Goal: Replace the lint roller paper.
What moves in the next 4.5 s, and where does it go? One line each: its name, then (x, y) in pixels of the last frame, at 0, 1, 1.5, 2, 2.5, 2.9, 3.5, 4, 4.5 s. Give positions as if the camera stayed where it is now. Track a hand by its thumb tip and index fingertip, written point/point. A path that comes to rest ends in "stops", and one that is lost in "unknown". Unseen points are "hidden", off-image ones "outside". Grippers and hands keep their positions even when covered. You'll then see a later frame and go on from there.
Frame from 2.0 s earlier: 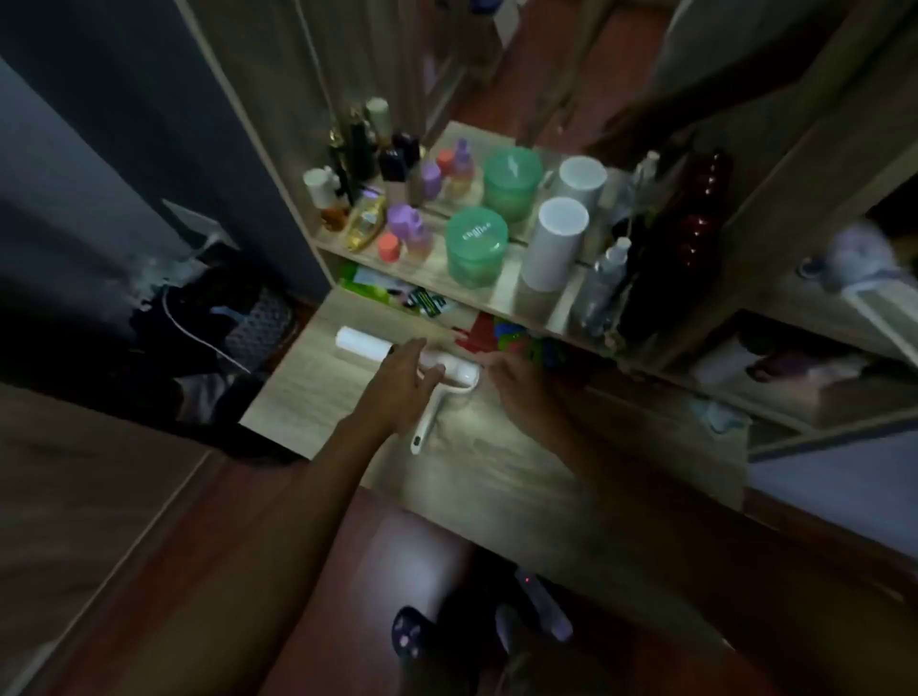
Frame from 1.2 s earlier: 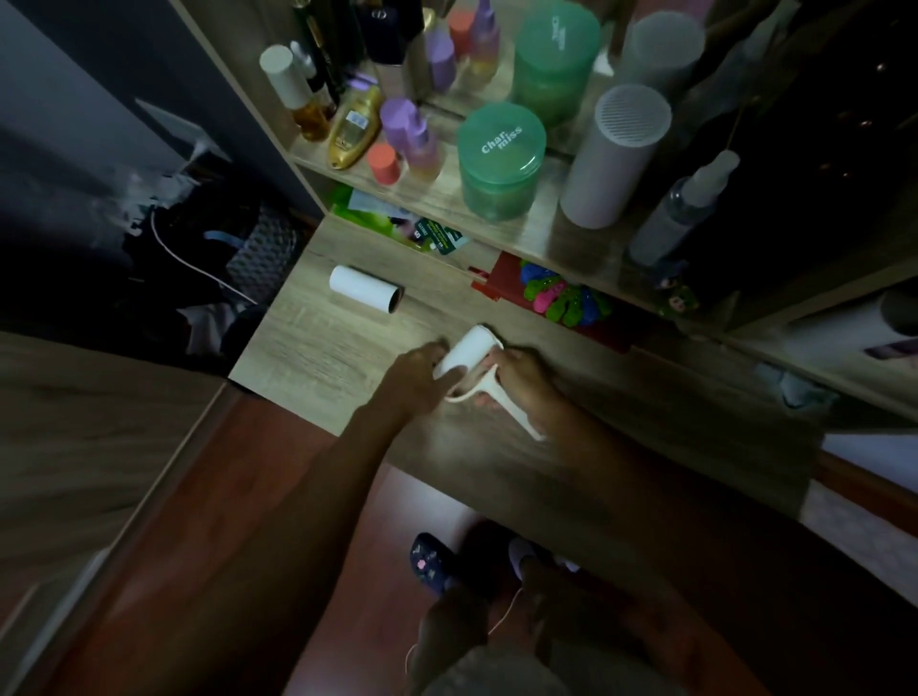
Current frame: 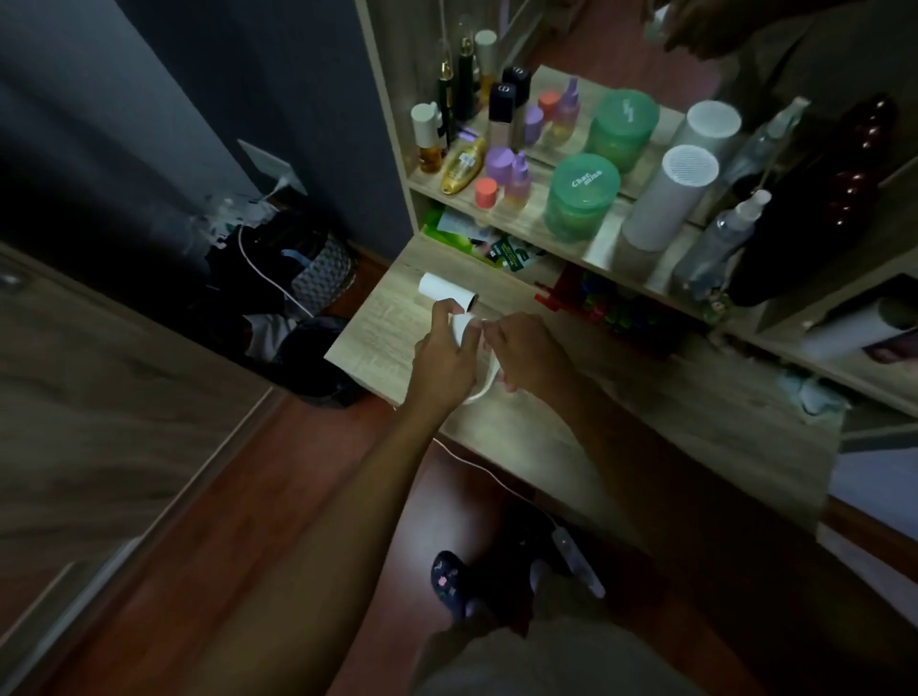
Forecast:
white lint roller handle: (492, 373) (534, 347) (511, 348) (526, 369) (545, 376) (545, 365) stops
white lint paper roll: (463, 336) (498, 314) (481, 318) (483, 310) (489, 322) (489, 323) (471, 337) (444, 334) (417, 318)
round white end cap: hidden hidden hidden hidden hidden hidden (462, 370) (454, 360) (449, 328)
left hand: (476, 317)/(466, 314) (507, 298)/(498, 291) (490, 303)/(479, 299) (492, 296)/(481, 291) (499, 304)/(481, 300) (501, 303)/(486, 301) (484, 301)/(479, 300) (431, 293)/(431, 317) (399, 291)/(393, 309)
right hand: (494, 375)/(484, 316) (518, 351)/(525, 322) (491, 350)/(511, 313) (531, 345)/(529, 364) (541, 345)/(551, 365) (525, 313)/(521, 314) (489, 312)/(487, 308) (485, 305)/(487, 295) (434, 344)/(455, 322)

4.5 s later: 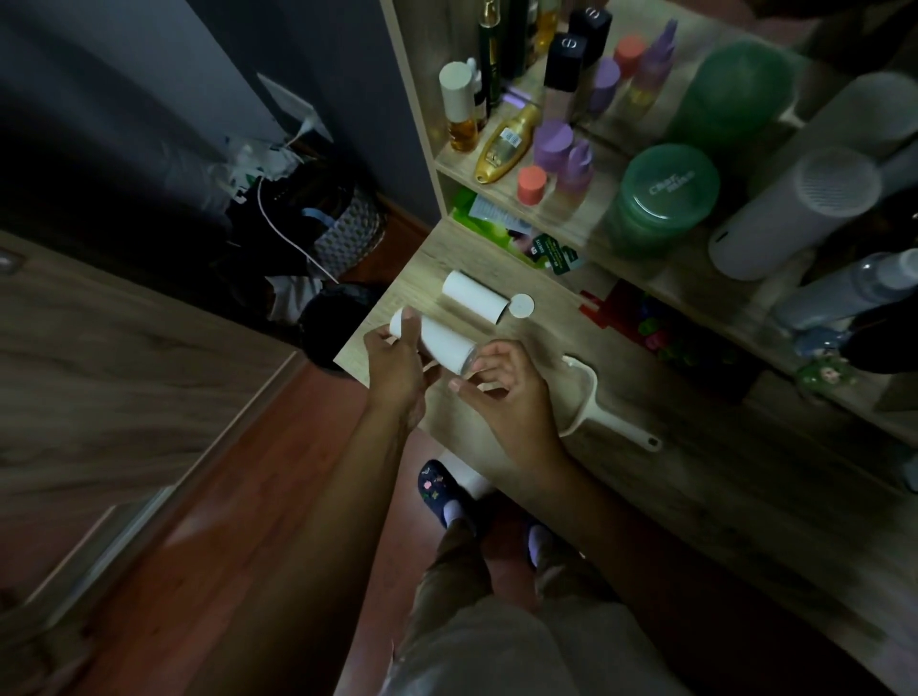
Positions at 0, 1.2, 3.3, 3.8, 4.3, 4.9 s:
white lint paper roll: (435, 342) (434, 319) (368, 370) (373, 357) (379, 344) (379, 344)
round white end cap: (470, 362) (468, 349) hidden hidden hidden (501, 327)
left hand: (414, 311)/(407, 328) (380, 290)/(370, 309) unknown
right hand: (451, 386)/(478, 358) (462, 356)/(484, 353) (316, 353)/(324, 354) unknown

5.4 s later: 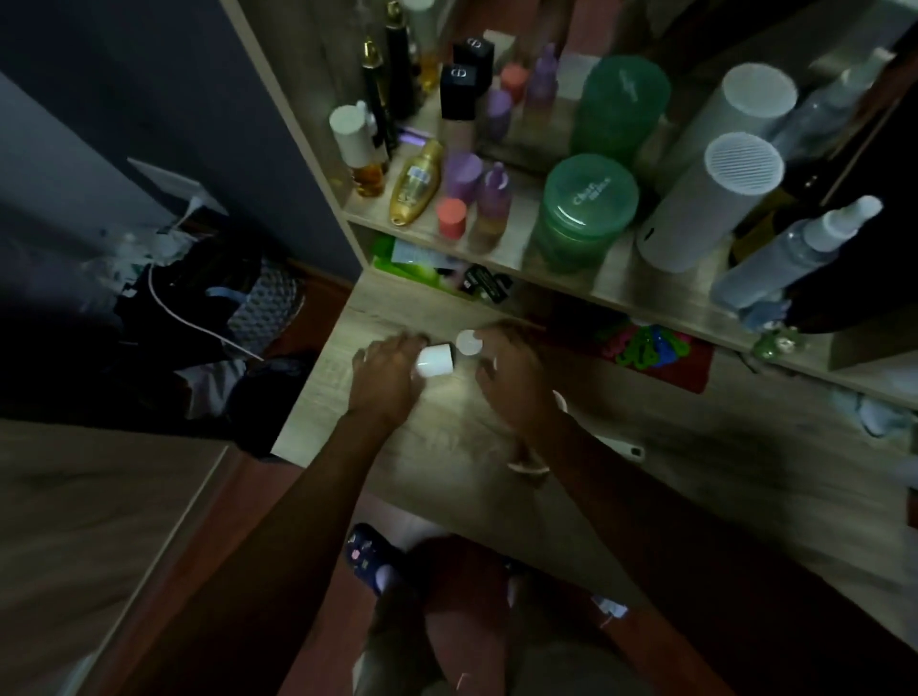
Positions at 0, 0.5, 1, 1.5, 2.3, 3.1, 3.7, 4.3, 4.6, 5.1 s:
white lint paper roll: (432, 362) (408, 401) (411, 447) (406, 437) (387, 408) (379, 419) (411, 408) (405, 393) (412, 383) (428, 386)
round white end cap: (469, 343) (448, 357) (420, 400) (400, 388) (350, 391) (338, 407) (361, 391) (353, 375) (359, 349) (382, 343)
round white end cap: hidden hidden hidden hidden (501, 366) (439, 425) (450, 415) (444, 398) (450, 404) (457, 415)
left hand: (418, 378)/(424, 342) (414, 428)/(390, 391) (435, 459)/(383, 386) (426, 433)/(393, 371) (386, 385)/(370, 384) (372, 397)/(372, 395) (402, 383)/(384, 378) (404, 373)/(382, 365) (418, 373)/(369, 343) (440, 380)/(379, 334)
right hand: (486, 366)/(480, 340) (443, 372)/(447, 351) (428, 414)/(427, 390) (446, 411)/(432, 364) (504, 374)/(513, 356) (451, 432)/(457, 411) (465, 419)/(476, 401) (453, 401)/(467, 385) (464, 404)/(474, 395) (560, 410)/(570, 413)

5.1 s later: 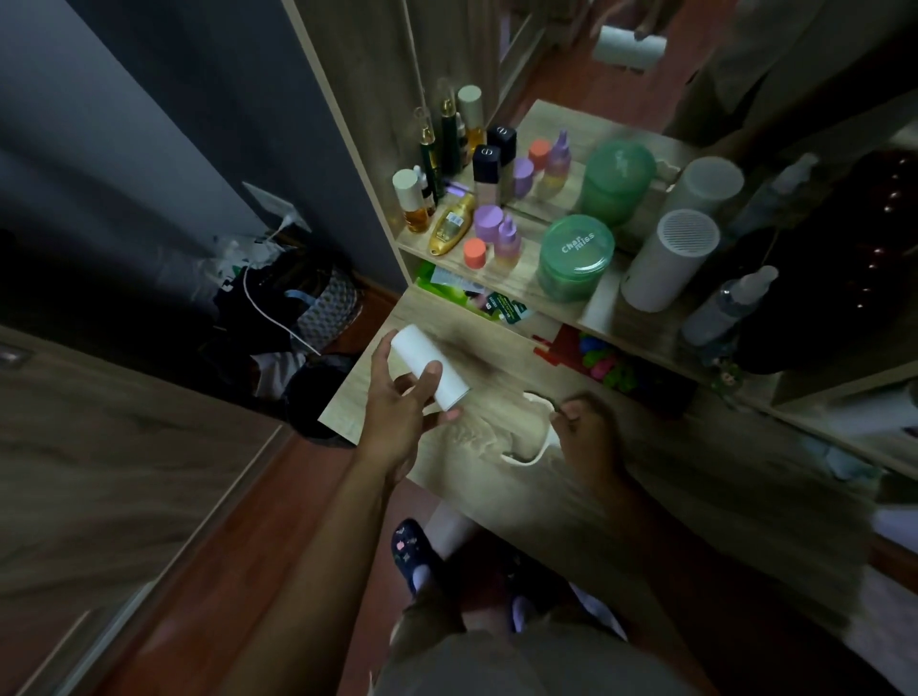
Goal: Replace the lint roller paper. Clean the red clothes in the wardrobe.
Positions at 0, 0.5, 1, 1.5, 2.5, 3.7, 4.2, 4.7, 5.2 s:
white lint roller handle: (552, 435) (522, 403) (444, 360) (442, 366) (445, 379) (343, 399) outside outside outside
white lint paper roll: (429, 367) (401, 361) (356, 354) (363, 364) (383, 380) (288, 375) outside outside outside
round white end cap: (403, 336) (371, 330) (321, 310) (328, 316) (362, 313) hidden hidden hidden hidden
round white end cap: (455, 399) (429, 394) (390, 397) (394, 411) hidden hidden hidden hidden hidden
wooden sliding wardrobe door: (100, 474) (100, 474) (100, 474) (100, 474) (100, 474) (100, 474) (100, 474) (100, 474) outside
left hand: (441, 368)/(405, 332) (409, 359)/(378, 326) (358, 352)/(334, 304) (363, 368)/(343, 313) (386, 390)/(327, 290) (283, 386)/(200, 291) outside outside outside
right hand: (550, 417)/(558, 421) (522, 403)/(522, 415) (430, 308)/(463, 339) (426, 305)/(458, 339) (426, 306)/(451, 337) (351, 370)/(369, 365) (13, 410)/(67, 418) outside outside

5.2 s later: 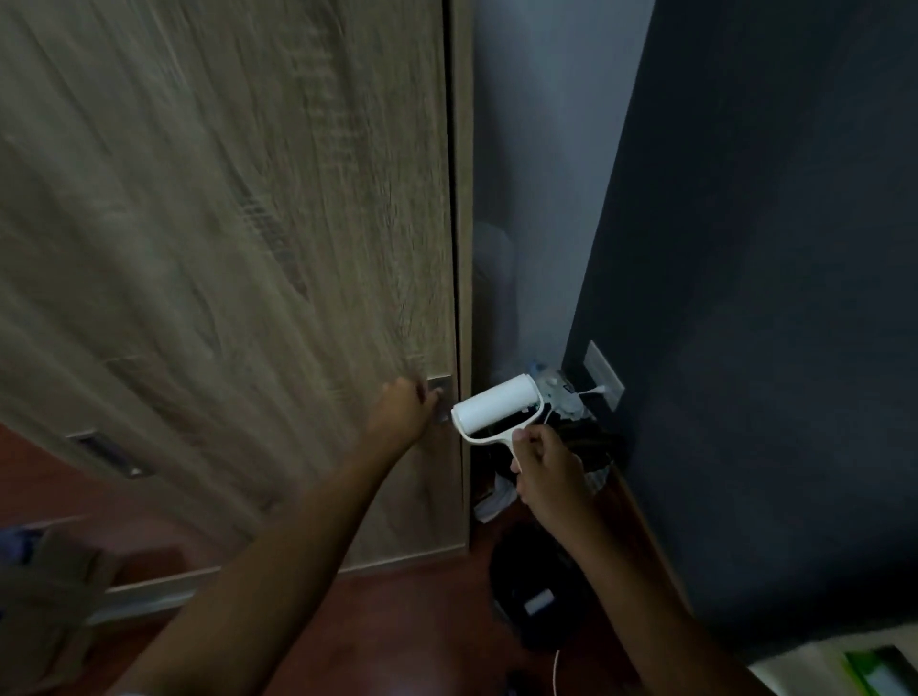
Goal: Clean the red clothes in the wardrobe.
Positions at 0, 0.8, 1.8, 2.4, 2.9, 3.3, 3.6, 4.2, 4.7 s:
white lint roller handle: (509, 436) (482, 409) (237, 329) (168, 325) (142, 312) (136, 313) (129, 311) (168, 272) (207, 223)
white lint paper roll: (495, 403) (467, 381) (211, 298) (137, 292) (109, 279) (104, 281) (95, 279) (131, 239) (169, 199)
wooden sliding wardrobe door: (273, 287) (256, 289) outside outside outside outside outside outside outside
red t-shirt on hanger: hidden hidden (152, 317) (152, 317) (152, 317) (152, 317) (152, 317) (152, 317) (179, 296)
left hand: (437, 390)/(425, 412) (411, 393)/(399, 411) (76, 252)/outside outside outside outside outside (31, 253)/(4, 242) (131, 252)/(126, 262)
right hand: (516, 431)/(513, 445) (487, 404)/(487, 415) (233, 341)/(239, 337) (158, 337)/(171, 326) (132, 322)/(144, 313) (124, 324)/(139, 314) (118, 322)/(135, 314) (159, 283)/(166, 292) (204, 230)/(202, 246)

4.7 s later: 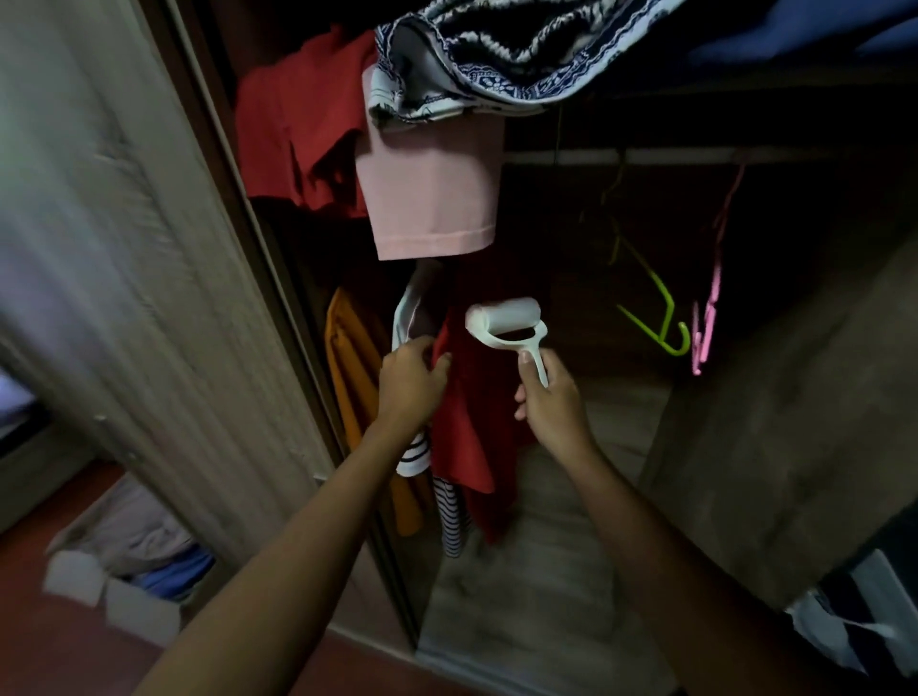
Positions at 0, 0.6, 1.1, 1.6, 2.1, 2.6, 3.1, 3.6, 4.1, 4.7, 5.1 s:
white lint roller handle: (528, 344) (480, 323) (456, 446) (468, 332) (450, 518) (472, 354) (464, 431) (478, 399) (501, 286) (484, 438) (489, 435)
white lint paper roll: (503, 316) (455, 293) (428, 434) (438, 307) (429, 516) (445, 333) (442, 418) (456, 389) (485, 258) (465, 428) (469, 425)
red t-shirt on hanger: (470, 402) (455, 416) (464, 392) (463, 403) (464, 399) (470, 399) (472, 383) (472, 386) (476, 399) (472, 399) (470, 394)
left hand: (448, 352)/(439, 357) (390, 345)/(403, 366) (393, 327)/(380, 355) (389, 330)/(385, 351) (386, 334)/(389, 352) (389, 338)/(393, 349) (389, 334)/(392, 349) (394, 337)/(401, 345) stops
right hand: (525, 352)/(513, 364) (477, 333)/(470, 323) (461, 463)/(461, 463) (474, 358)/(463, 360) (467, 536)/(466, 529) (480, 387)/(482, 400) (477, 455)/(484, 468) (488, 423)/(492, 432) (505, 341)/(497, 335) (496, 458)/(492, 463) (499, 454)/(495, 457)

